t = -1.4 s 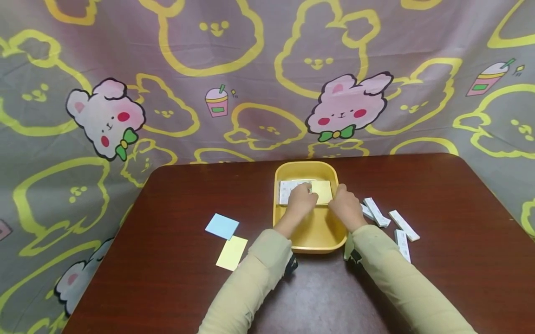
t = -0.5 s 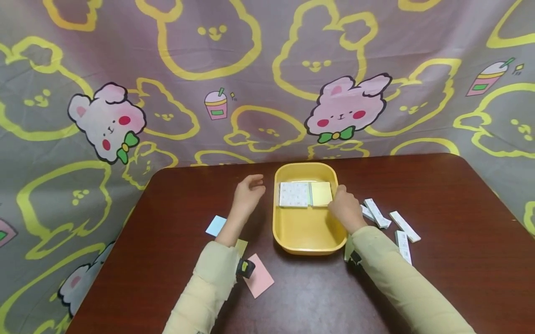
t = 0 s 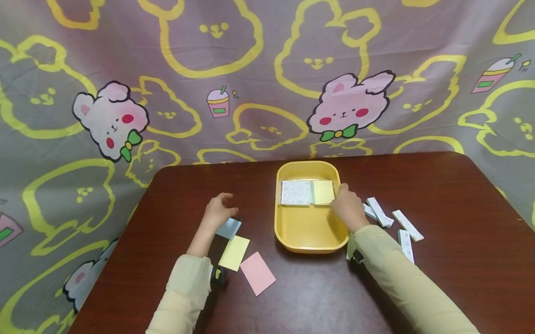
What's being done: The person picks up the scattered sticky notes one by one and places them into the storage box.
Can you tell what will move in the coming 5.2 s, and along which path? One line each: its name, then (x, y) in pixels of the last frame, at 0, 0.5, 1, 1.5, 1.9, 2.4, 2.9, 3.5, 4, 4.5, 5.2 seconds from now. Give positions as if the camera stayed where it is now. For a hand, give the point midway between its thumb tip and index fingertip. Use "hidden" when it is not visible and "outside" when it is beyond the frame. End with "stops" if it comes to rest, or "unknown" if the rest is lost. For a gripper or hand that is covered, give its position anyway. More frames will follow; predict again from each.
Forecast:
blue sticky note pad: (228, 227) (228, 227) (225, 225) (226, 225) (226, 224) (226, 223) (235, 204) (276, 188) (297, 188) (312, 188) (321, 192)
left hand: (232, 203) (214, 224) (218, 228) (219, 229) (218, 226) (216, 224) (226, 203) (270, 182) (290, 180) (303, 180) (313, 184)

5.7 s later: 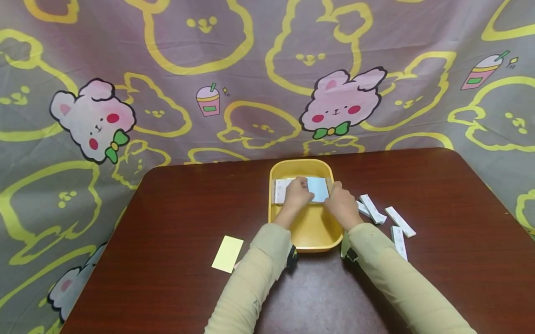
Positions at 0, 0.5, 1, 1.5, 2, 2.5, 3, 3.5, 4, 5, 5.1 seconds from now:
yellow sticky note pad: (227, 253) (227, 253) (227, 253) (227, 253) (227, 253) (227, 253) (227, 253) (231, 255) (231, 253) (244, 214) (250, 208)
left hand: (309, 188) (307, 190) (307, 189) (306, 187) (289, 182) (245, 204) (223, 243) (224, 255) (223, 257) (231, 214) (238, 208)

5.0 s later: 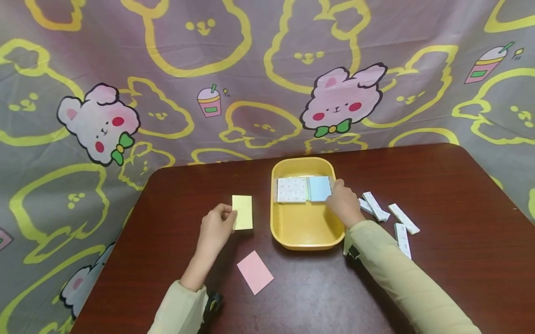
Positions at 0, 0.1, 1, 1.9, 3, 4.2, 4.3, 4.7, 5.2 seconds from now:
yellow sticky note pad: (242, 212) (248, 207) (299, 191) (317, 188) stops
left hand: (234, 213) (240, 207) (292, 194) (311, 192) (313, 198) (283, 181) (276, 181) (257, 200) (244, 237)

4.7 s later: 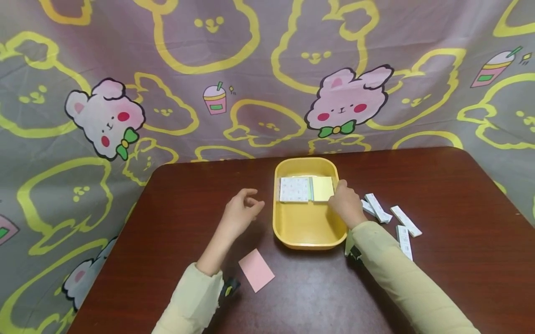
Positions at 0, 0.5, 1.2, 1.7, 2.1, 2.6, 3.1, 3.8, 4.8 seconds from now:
pink sticky note pad: (257, 270) (257, 270) (257, 270) (258, 269) (259, 266) (259, 250) (269, 223) (285, 204) (312, 189)
left hand: (260, 198) (247, 235) (251, 261) (252, 264) (252, 256) (254, 242) (262, 215) (281, 192) (303, 182)

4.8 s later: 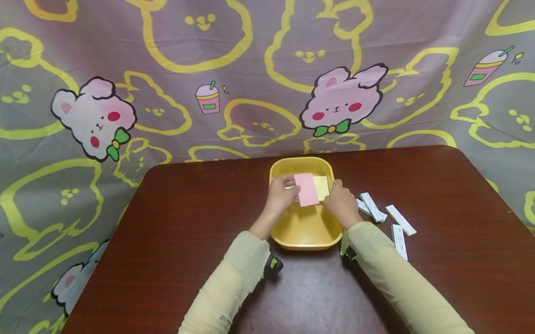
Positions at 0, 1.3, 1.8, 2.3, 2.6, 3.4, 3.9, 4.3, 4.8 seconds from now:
pink sticky note pad: (307, 189) (314, 185) stops
left hand: (298, 182) (305, 180) (309, 182) (310, 183) (310, 185) (309, 187) (310, 188) (307, 187) (280, 176)

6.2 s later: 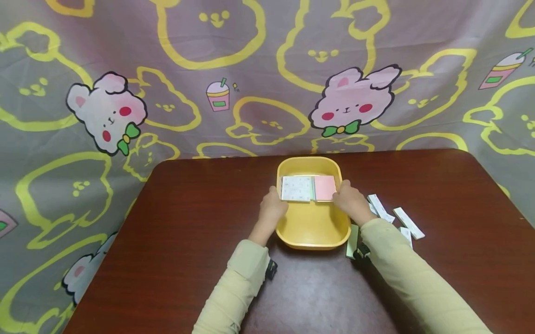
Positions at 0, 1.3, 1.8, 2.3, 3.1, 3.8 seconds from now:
narrow white sticky note pad: (409, 223) (409, 223) (409, 216) (409, 209) (355, 194) (321, 215)

